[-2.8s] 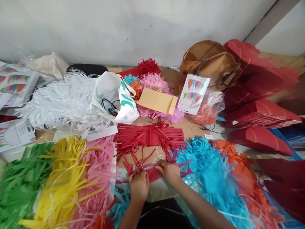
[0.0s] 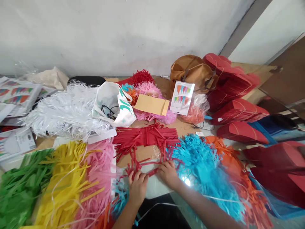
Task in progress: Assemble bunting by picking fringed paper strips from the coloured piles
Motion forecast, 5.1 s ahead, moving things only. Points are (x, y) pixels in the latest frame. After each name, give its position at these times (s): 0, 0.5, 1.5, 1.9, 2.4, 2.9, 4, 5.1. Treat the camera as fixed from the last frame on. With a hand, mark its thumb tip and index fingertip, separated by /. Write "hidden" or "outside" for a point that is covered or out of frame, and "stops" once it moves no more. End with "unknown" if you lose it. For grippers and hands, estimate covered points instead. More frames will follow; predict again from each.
red fringed paper strip: (152, 172) (150, 174) (151, 174) (151, 173) (152, 172) (152, 172) outside outside
white string: (160, 204) (160, 204) (160, 204) (160, 204) (160, 204) (160, 204) (161, 206) outside
left hand: (145, 177)/(150, 175) (142, 176)/(142, 177) (147, 176)/(152, 174) (144, 175)/(146, 177) (145, 177)/(150, 174) (147, 174)/(151, 173) (128, 226)/(130, 228) (146, 228)/(148, 227)
right hand: (157, 170)/(157, 172) (158, 170)/(160, 171) (153, 173)/(153, 172) (158, 170)/(159, 171) (156, 171)/(155, 172) (154, 171)/(155, 171) (175, 191)/(172, 188) outside/(153, 225)

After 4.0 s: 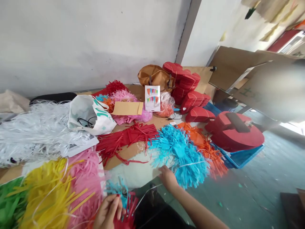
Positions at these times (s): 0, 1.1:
red fringed paper strip: (126, 215) (129, 225)
white string: (152, 189) (137, 202)
left hand: (119, 197)/(122, 203) (134, 195)/(136, 196)
right hand: (161, 173)/(158, 172) (135, 195)/(139, 190)

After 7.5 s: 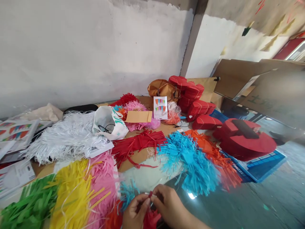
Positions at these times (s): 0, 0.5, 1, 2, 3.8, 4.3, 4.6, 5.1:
red fringed paper strip: (152, 215) (139, 205) (121, 213) (120, 207) stops
pink fringed paper strip: hidden hidden hidden (106, 143) (138, 169) (156, 174) (154, 177) (153, 176)
white string: (152, 204) (157, 203) (162, 202) stops
left hand: (149, 198)/(146, 198) (137, 194)/(141, 192) (111, 191)/(116, 191) (115, 216)/(115, 207) (129, 176)/(133, 166) (148, 190)/(154, 181) (149, 188)/(154, 182) (146, 180)/(147, 180)

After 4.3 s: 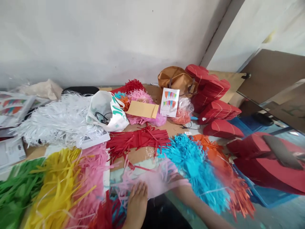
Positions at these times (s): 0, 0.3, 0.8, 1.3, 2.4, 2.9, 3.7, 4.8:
pink fringed paper strip: (152, 182) (148, 184) (147, 182) (147, 181) (149, 177) (147, 177) (148, 177) (150, 177)
left hand: (139, 197)/(147, 187) (141, 196)/(147, 189) (139, 186)/(140, 185) (141, 180)/(139, 184) (144, 185)/(146, 183) (139, 182)/(141, 184) (144, 182)/(146, 181) (140, 180)/(141, 184)
right hand: (172, 179)/(171, 180) (160, 202)/(152, 192) (155, 177)/(154, 178) (154, 177)/(155, 178) (157, 182)/(156, 180) (155, 175)/(156, 176) (154, 178)/(152, 178) (159, 174)/(161, 174)

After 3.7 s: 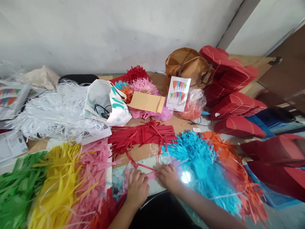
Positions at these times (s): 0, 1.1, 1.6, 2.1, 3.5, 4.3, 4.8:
pink fringed paper strip: (152, 176) (154, 176) (152, 175) (154, 176) (153, 175) outside outside
white string: hidden (158, 203) (158, 203) (158, 203) (158, 203) (158, 203) (139, 208)
left hand: (147, 181)/(150, 179) (144, 179)/(144, 182) (147, 179)/(152, 178) (149, 179)/(152, 179) (151, 178)/(155, 180) outside/(115, 223) outside/(84, 225)
right hand: (158, 176)/(156, 175) (163, 172)/(165, 173) (157, 176)/(158, 178) (158, 175)/(157, 176) (155, 177)/(157, 180) outside/(114, 228) (134, 168)/(130, 170)

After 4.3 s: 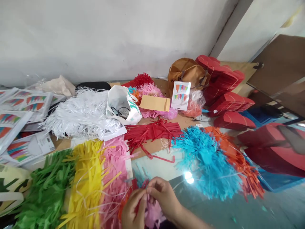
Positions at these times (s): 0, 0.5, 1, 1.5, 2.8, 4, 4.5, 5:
pink fringed paper strip: (152, 210) (129, 211) (146, 211) (179, 203) (179, 202) (205, 189) (187, 213) (162, 214)
white string: (177, 185) (157, 191) (162, 202) (183, 192) (183, 196) hidden hidden (183, 198)
left hand: (146, 196)/(147, 191) (122, 196)/(125, 193) (152, 182)/(151, 183) (180, 181)/(179, 184) (184, 186)/(183, 189) unknown
right hand: (146, 189)/(149, 191) (150, 158)/(147, 160) (154, 184)/(154, 178) (182, 181)/(182, 179) (187, 184)/(186, 188) (203, 180)/(202, 182) unknown

